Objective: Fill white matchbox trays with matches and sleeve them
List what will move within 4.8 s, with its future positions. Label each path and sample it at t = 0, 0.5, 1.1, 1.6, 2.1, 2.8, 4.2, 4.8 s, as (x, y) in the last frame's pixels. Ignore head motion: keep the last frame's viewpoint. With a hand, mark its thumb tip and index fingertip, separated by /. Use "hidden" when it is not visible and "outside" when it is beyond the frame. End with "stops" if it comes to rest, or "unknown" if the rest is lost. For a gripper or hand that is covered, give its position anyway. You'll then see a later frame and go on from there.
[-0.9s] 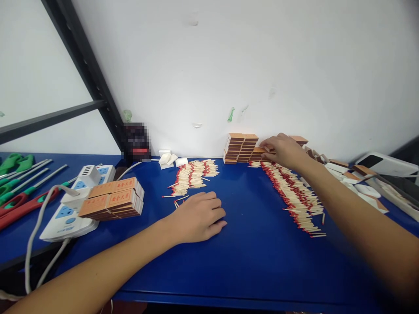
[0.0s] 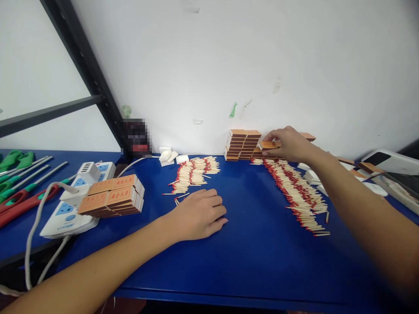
orange matchbox sleeve: (269, 146) (251, 179) (259, 180) (252, 183) stops
white matchbox tray: (166, 156) (166, 156) (176, 152) (227, 223) (220, 219) (228, 239) (223, 201) (200, 171)
left hand: (228, 221)/(223, 217) (202, 183)/(197, 181) (176, 155)/(173, 157) (223, 229)/(232, 215) (213, 207)/(227, 203) (223, 248)/(239, 238) (219, 208)/(214, 198) (200, 177)/(191, 170)
right hand: (262, 152)/(265, 144) (244, 187)/(247, 178) (248, 177)/(250, 170) (231, 182)/(231, 183) (235, 186)/(234, 188) (238, 188)/(237, 190) (232, 196)/(234, 201) (215, 194)/(213, 192)

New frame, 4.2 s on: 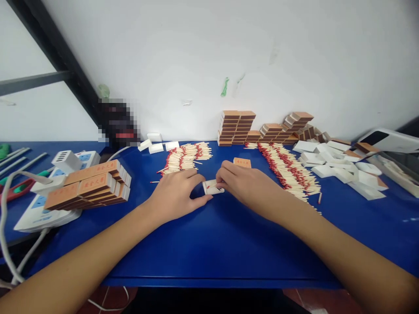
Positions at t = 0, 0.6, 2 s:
white matchbox tray: (213, 187) (188, 157) (209, 183)
red-tipped matchstick: hidden (196, 179) (213, 179)
left hand: (209, 194)/(204, 184) (187, 163)/(178, 156) (207, 190)/(199, 184)
right hand: (222, 182)/(224, 186) (204, 180)/(203, 178) (210, 173)/(210, 174)

